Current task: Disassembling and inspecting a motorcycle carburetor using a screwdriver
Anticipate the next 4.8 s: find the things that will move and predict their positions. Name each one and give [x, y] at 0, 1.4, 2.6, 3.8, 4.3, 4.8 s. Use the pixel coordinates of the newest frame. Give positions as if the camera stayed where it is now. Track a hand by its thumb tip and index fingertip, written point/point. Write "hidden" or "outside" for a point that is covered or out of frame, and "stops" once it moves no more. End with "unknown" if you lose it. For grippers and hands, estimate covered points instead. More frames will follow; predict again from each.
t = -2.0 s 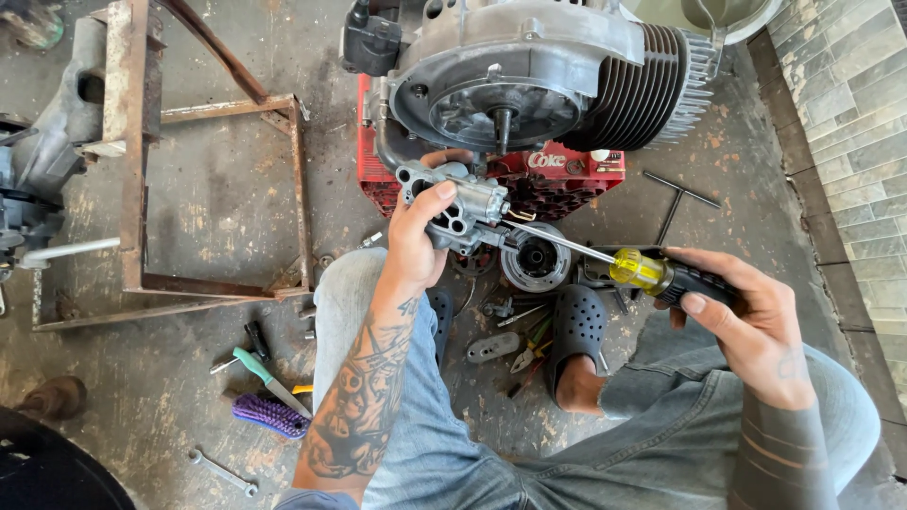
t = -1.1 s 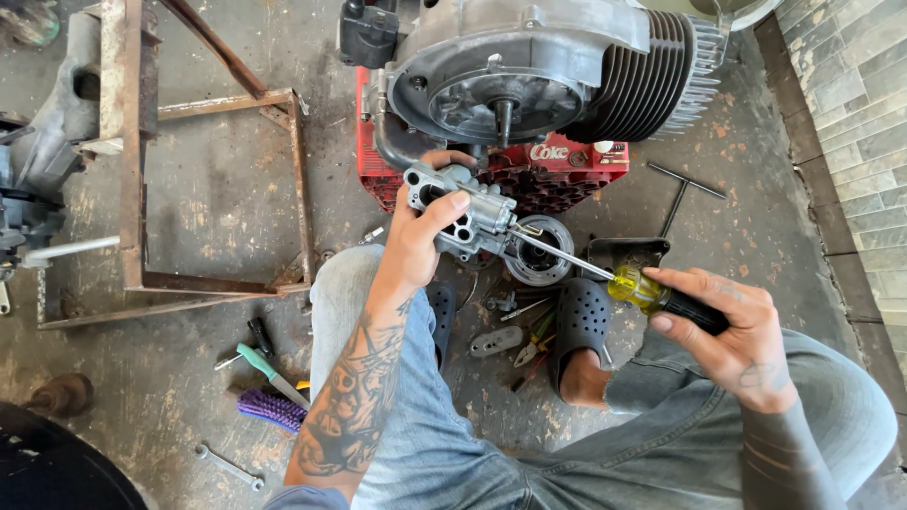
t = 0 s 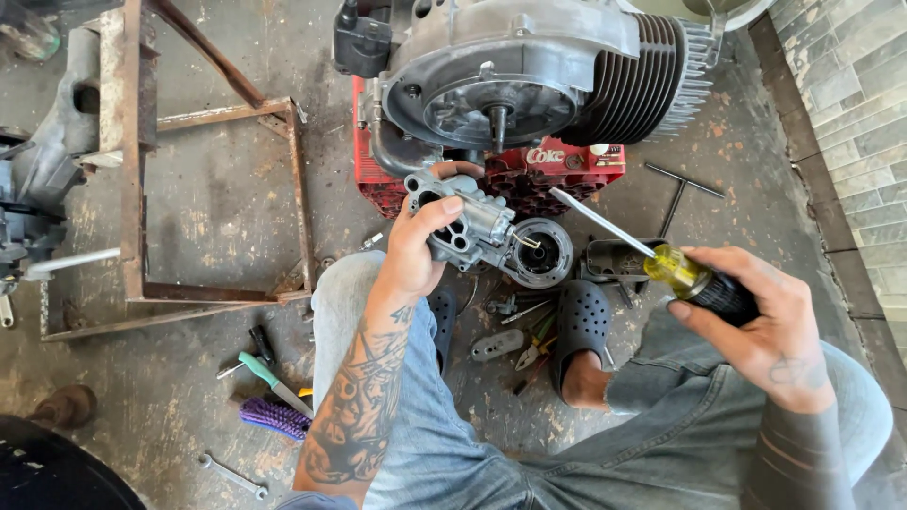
grey metal carburetor body: [465, 222] [472, 226] [469, 204] [545, 247] [571, 313] [577, 336]
screwdriver with yellow and black handle: [672, 268] [638, 296] [650, 264] [657, 231] [644, 236] [658, 237]
left hand: [453, 205]/[474, 168] [468, 217]/[485, 181] [457, 184]/[481, 156] [569, 286]/[546, 194] [569, 366]/[588, 295] [589, 347]/[604, 338]
right hand: [674, 318]/[684, 257] [651, 330]/[658, 278] [660, 305]/[661, 251] [626, 258]/[632, 240] [613, 270]/[621, 246] [616, 272]/[631, 249]

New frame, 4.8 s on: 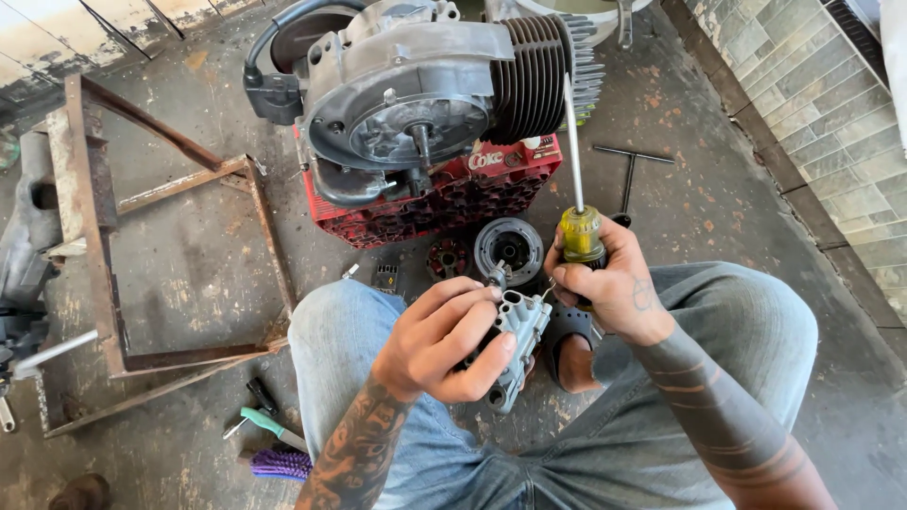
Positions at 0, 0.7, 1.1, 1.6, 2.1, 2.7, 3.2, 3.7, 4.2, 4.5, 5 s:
grey metal carburetor body: [513, 340] [392, 286] [408, 284] [392, 313] [467, 319] [506, 268] [503, 271] [477, 230] [533, 224] [534, 285] [493, 326]
screwdriver with yellow and black handle: [581, 231] [575, 271] [515, 379] [513, 389] [506, 385] stops
left hand: [503, 351]/[517, 339] [434, 327]/[362, 269] [423, 337]/[414, 273] [420, 317]/[437, 321] [485, 327]/[505, 347] [500, 340]/[454, 274] [507, 261]/[496, 238] [481, 226]/[455, 219] [464, 219]/[454, 205] [406, 222]/[410, 209] [334, 239]/[339, 224]
right hand: [553, 271]/[561, 247] [568, 292]/[577, 277] [527, 375]/[525, 369] [509, 376]/[507, 364] [535, 328]/[479, 277] [532, 270]/[504, 232] [525, 252]/[522, 243] [517, 220]/[519, 210] [553, 211]/[549, 203] [549, 268]/[544, 266] [498, 336]/[508, 314]

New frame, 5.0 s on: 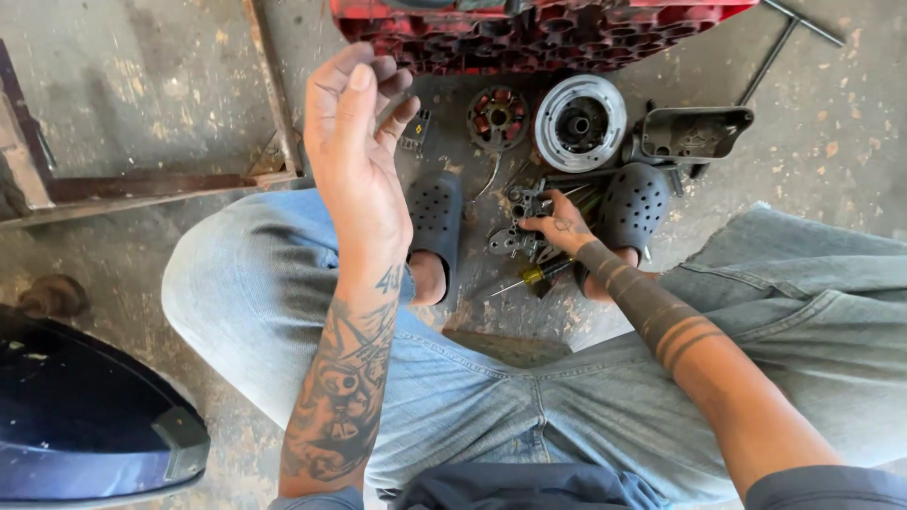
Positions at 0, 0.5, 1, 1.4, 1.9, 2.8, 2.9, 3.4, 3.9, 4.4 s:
grey metal carburetor body: [527, 215] [518, 212] [477, 226] [466, 245] stops
left hand: [361, 86]/[367, 54] [272, 91]/[287, 55] [259, 98]/[269, 64] [269, 83]/[293, 48] [295, 40]/[321, 11] [337, 15]/outside [313, 21]/[329, 0] [241, 69]/[261, 43] [450, 115]/[427, 79] [435, 197]/[431, 167]
right hand: [527, 224]/[541, 197] [517, 220]/[530, 185] [476, 238]/[487, 206] [480, 221]/[487, 198] [476, 196]/[462, 173] [453, 179]/[462, 167] [465, 178]/[474, 161] [603, 149]/[600, 99] [726, 144]/[728, 129] [699, 184]/[703, 175]

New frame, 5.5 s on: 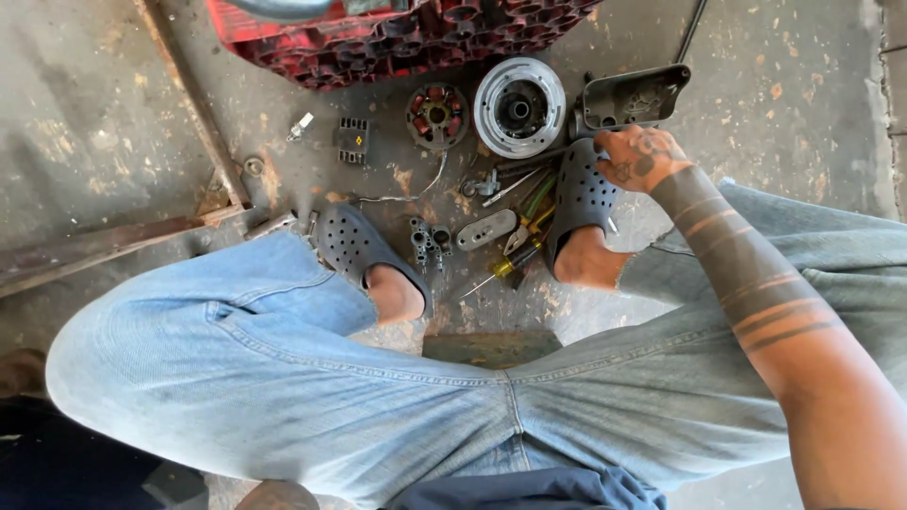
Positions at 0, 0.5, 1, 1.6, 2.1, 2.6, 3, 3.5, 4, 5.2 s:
small metal carburetor cover: [480, 186] [480, 186] [480, 186] [480, 186] [480, 186] [492, 182] [457, 174] [362, 175] [322, 177] [398, 446]
red-handled brush: [520, 273] [520, 273] [520, 273] [520, 273] [520, 273] [520, 273] [520, 273] [520, 273] [537, 274] [738, 245]
right hand: [604, 164]/[609, 153] [598, 165]/[607, 154] [581, 192]/[584, 177] [501, 186]/[497, 171] [494, 197]/[494, 180] [486, 181]/[490, 169] [469, 143]/[464, 144] [509, 212]/[524, 203] [535, 267]/[550, 263] [606, 213]/[595, 147]

